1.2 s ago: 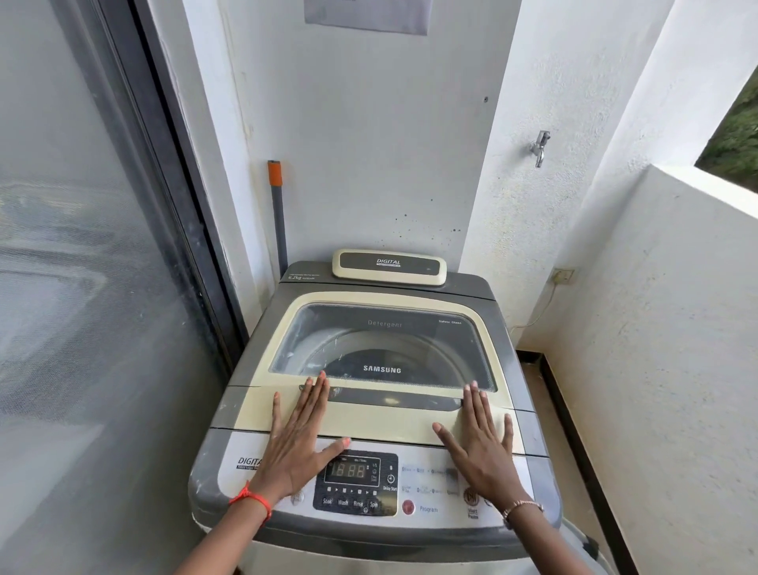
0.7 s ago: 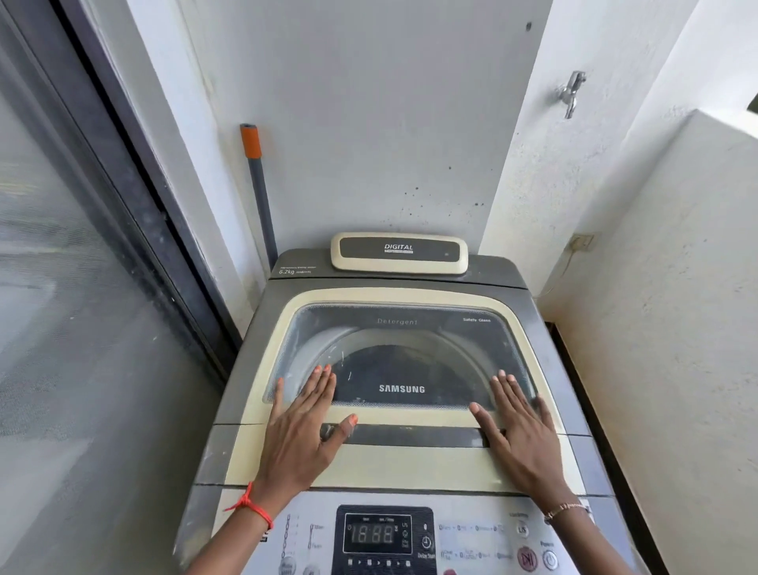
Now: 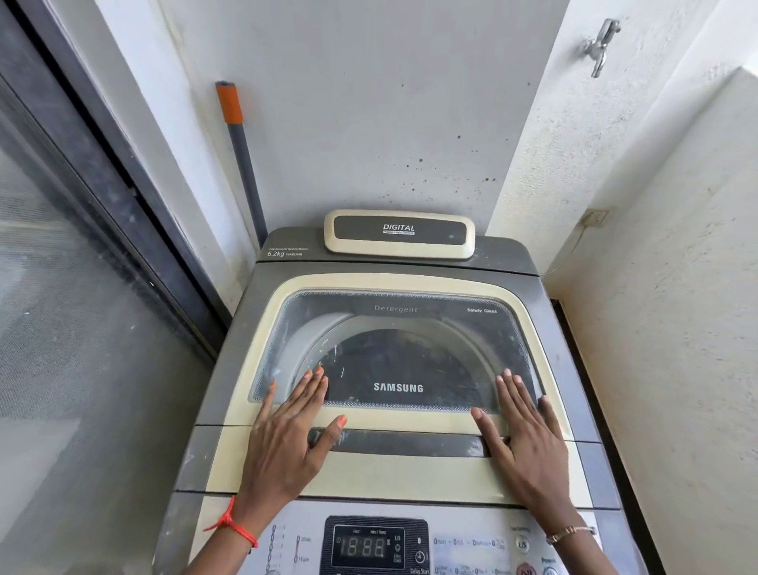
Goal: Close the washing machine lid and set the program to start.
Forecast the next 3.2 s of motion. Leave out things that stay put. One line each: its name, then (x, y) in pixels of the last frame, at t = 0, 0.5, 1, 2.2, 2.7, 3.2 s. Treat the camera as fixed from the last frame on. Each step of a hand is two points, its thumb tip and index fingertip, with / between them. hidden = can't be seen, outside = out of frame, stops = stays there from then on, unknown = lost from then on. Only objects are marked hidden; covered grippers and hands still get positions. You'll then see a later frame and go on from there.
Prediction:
left hand: (345, 415)/(326, 375) (344, 412)/(327, 378) (344, 411)/(327, 378) (344, 427)/(325, 370) (332, 419)/(316, 372) (347, 483)/(321, 428)
right hand: (478, 413)/(498, 373) (476, 409)/(496, 375) (476, 409)/(496, 374) (492, 427)/(501, 372) (496, 450)/(522, 392) (473, 511)/(517, 451)

